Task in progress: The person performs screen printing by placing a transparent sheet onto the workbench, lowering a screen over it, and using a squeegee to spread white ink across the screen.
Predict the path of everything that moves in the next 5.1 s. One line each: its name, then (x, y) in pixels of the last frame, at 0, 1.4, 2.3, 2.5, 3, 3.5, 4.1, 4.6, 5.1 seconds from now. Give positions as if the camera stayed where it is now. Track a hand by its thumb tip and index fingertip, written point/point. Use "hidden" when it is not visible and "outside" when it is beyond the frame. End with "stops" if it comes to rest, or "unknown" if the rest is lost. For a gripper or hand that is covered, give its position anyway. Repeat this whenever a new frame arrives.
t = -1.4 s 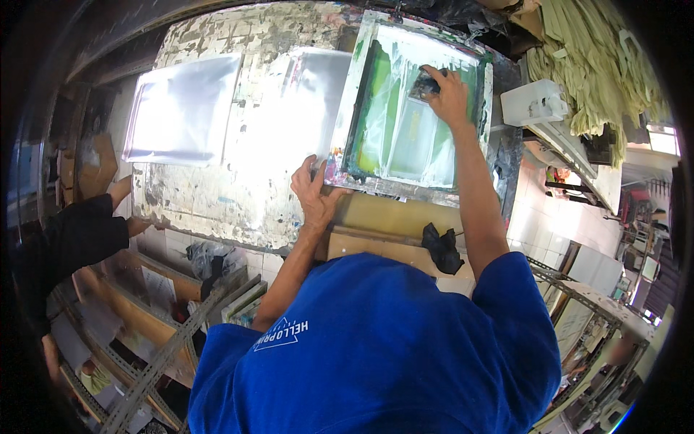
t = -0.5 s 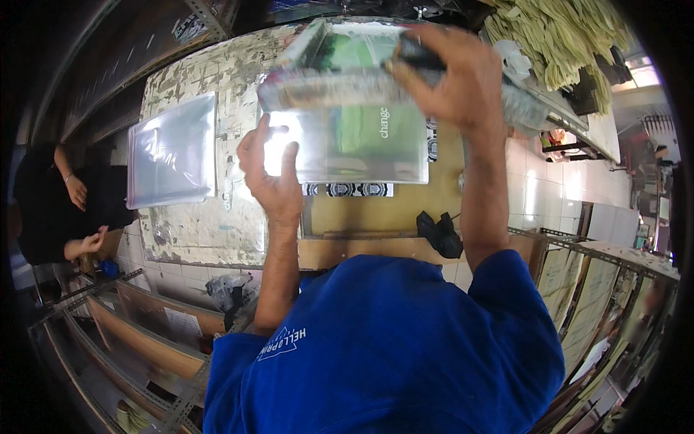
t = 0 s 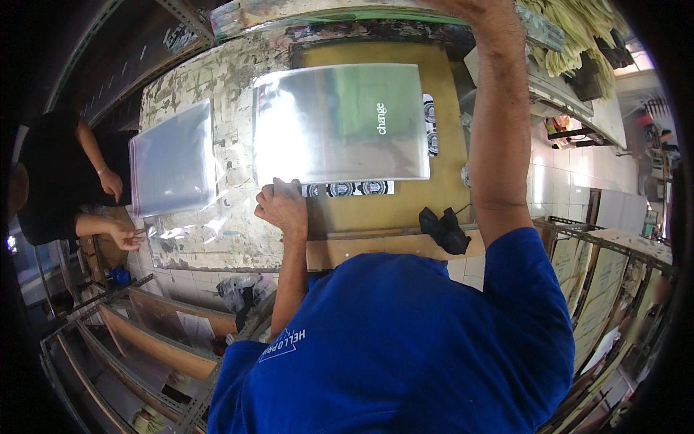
screen printing frame with green mesh: (380, 13) (375, 6) (366, 90) (375, 102) (377, 102) (377, 103) (377, 81) (369, 9) (368, 6)
small dark squeegee: hidden hidden (398, 109) (392, 137) (383, 118) (381, 69) (393, 114) outside hidden
transparent plastic sheet: (340, 124) (215, 186) (218, 209) stops
transparent plastic sheet: hidden (281, 127) (281, 127) (281, 127) (281, 127) (281, 127) (281, 127) (281, 127) (339, 125)
left hand: (293, 183)/(282, 184) (171, 219)/(174, 221) (321, 159)/(273, 125) (335, 190)/(304, 160) (339, 197)/(310, 177) (339, 195)/(309, 174) (307, 158)/(273, 138) (292, 178)/(281, 176) (292, 181)/(281, 182)
right hand: outside outside (399, 107)/(392, 77) (391, 143)/(386, 119) (388, 130)/(374, 100) (386, 78)/(378, 62) (380, 130)/(389, 96) outside outside

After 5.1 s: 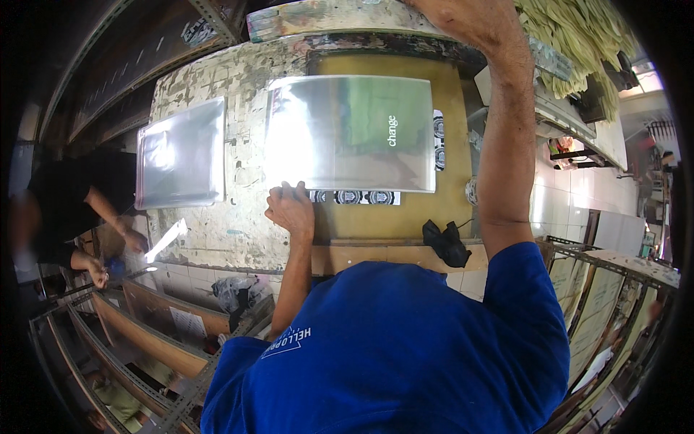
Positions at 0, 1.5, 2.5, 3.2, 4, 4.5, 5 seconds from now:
screen printing frame with green mesh: (396, 22) (392, 22) (393, 107) (391, 114) (392, 114) (407, 68) (411, 25)
small dark squeegee: hidden hidden (406, 137) (397, 126) (400, 148) (421, 43) hidden
transparent plastic sheet: (350, 133) (221, 183) (236, 197) stops
left hand: (300, 185)/(289, 185) (156, 233)/(157, 234) (342, 181)/(311, 150) (348, 205)/(319, 181) (345, 196)/(314, 173) (312, 136)/(285, 116) (294, 181)/(279, 181)
right hand: outside outside (410, 137)/(406, 115) (402, 138)/(392, 108) (399, 156)/(396, 141) (397, 55)/(424, 32) outside

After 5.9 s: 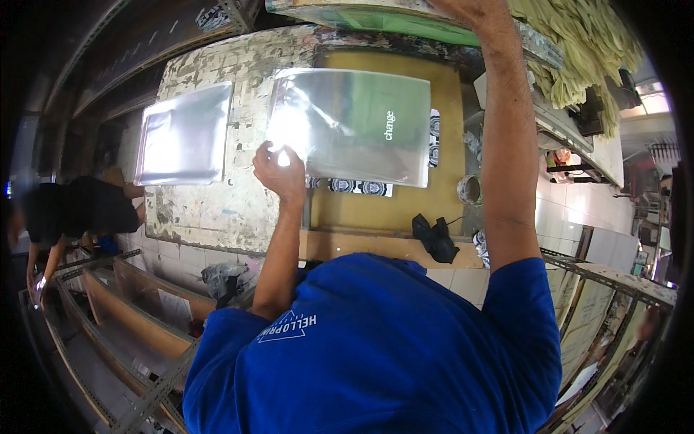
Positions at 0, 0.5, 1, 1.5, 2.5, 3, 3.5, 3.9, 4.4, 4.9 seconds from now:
screen printing frame with green mesh: (412, 17) (408, 17) (406, 14) (395, 45) (388, 109) (388, 107) (387, 89) (401, 32) (404, 15) (401, 15)
small dark squeegee: hidden hidden hidden (416, 17) (391, 123) (396, 86) (405, 119) (428, 4) hidden hidden
transparent plastic sheet: (349, 126) (251, 141) (224, 176) (229, 183) stops
left hand: (287, 147)/(284, 147) (194, 163)/(193, 161) (169, 210)/(166, 215) (248, 135)/(221, 121) (346, 194)/(314, 167) (347, 192)/(315, 166) (333, 148)/(294, 124) (315, 155)/(295, 139) (305, 164)/(295, 160) (292, 166)/(283, 165)
right hand: outside outside outside (386, 27)/(412, 12) (395, 133)/(387, 105) (402, 91)/(396, 75) (393, 134)/(406, 102) (402, 9)/outside outside outside

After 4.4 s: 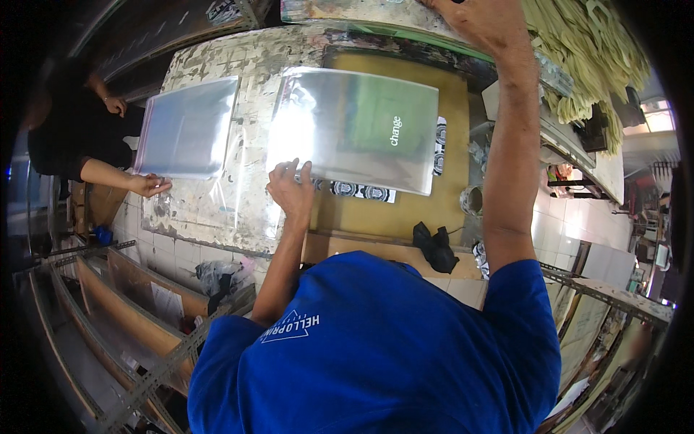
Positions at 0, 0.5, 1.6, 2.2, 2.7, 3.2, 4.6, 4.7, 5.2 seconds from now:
screen printing frame with green mesh: (423, 20) (419, 18) (423, 25) (397, 18) (394, 80) (397, 115) (403, 94) (410, 77) (427, 32)
small dark squeegee: hidden hidden hidden outside (431, 81) (393, 162) (418, 114) (436, 69) hidden
transparent plastic sheet: (355, 130) (355, 129) (317, 125) (204, 178) (234, 175) stops
left hand: (308, 165)/(298, 160) (295, 166)/(285, 164) (236, 127)/(233, 126) (158, 199)/(156, 202) (234, 138)/(219, 123) (341, 192)/(318, 169) (321, 139)/(292, 118) (312, 126)/(287, 105) (300, 176)/(290, 171)
right hand: outside outside outside outside (410, 89)/(429, 63) (394, 166)/(390, 141) (406, 122)/(421, 96) (417, 82)/(433, 56) outside

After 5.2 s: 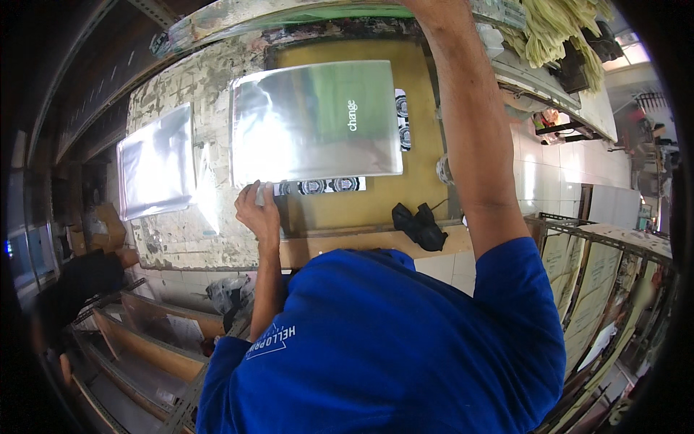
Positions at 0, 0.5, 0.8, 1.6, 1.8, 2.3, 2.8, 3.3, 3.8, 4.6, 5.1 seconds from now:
screen printing frame with green mesh: (331, 9) (321, 11) (319, 13) (312, 14) (312, 14) (305, 14) (304, 16) (311, 4) (309, 1) (298, 2) (212, 21)
transparent plastic sheet: (317, 122) (317, 122) (317, 121) (319, 117) (315, 115) (217, 178) (198, 200) (201, 171) stops
transparent plastic sheet: hidden hidden hidden hidden hidden (328, 113) (328, 113) (323, 114) (319, 108) (319, 118) (314, 119)
left hand: (268, 186)/(258, 183) (270, 177)/(259, 180) (268, 177)/(253, 180) (257, 167)/(255, 170) (236, 159)/(236, 161) (158, 218)/(157, 219) (148, 228)/(145, 242) (295, 82)/(289, 66) (292, 76)/(294, 67) (296, 75)/(297, 67) (344, 146)/(328, 103)

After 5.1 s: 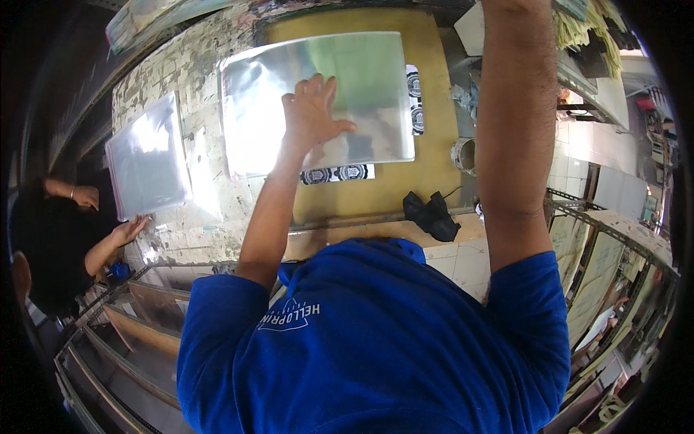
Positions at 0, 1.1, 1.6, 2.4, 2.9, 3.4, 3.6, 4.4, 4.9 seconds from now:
screen printing frame with green mesh: (163, 13) (325, 33) (355, 82) (354, 76) (343, 73) outside outside outside (328, 46)
small dark squeegee: hidden outside (367, 133) (358, 33) (370, 116) hidden hidden hidden (367, 5)
transparent plastic sheet: (317, 103) (233, 120) (233, 120) (233, 120) (233, 120) (233, 120) (312, 106) (204, 176) (209, 205)
left hand: (350, 125)/(331, 78) (344, 128)/(295, 77) (319, 178)/(276, 155) (323, 181)/(283, 159) (283, 158)/(239, 143) (263, 164)/(252, 163) (256, 153)/(251, 152) (160, 216)/(158, 217) (180, 176)/(153, 172)
right hand: outside (330, 4)/outside (362, 137)/(355, 110) (365, 40)/(353, 22) (359, 130)/(359, 90) outside outside outside (339, 26)/outside

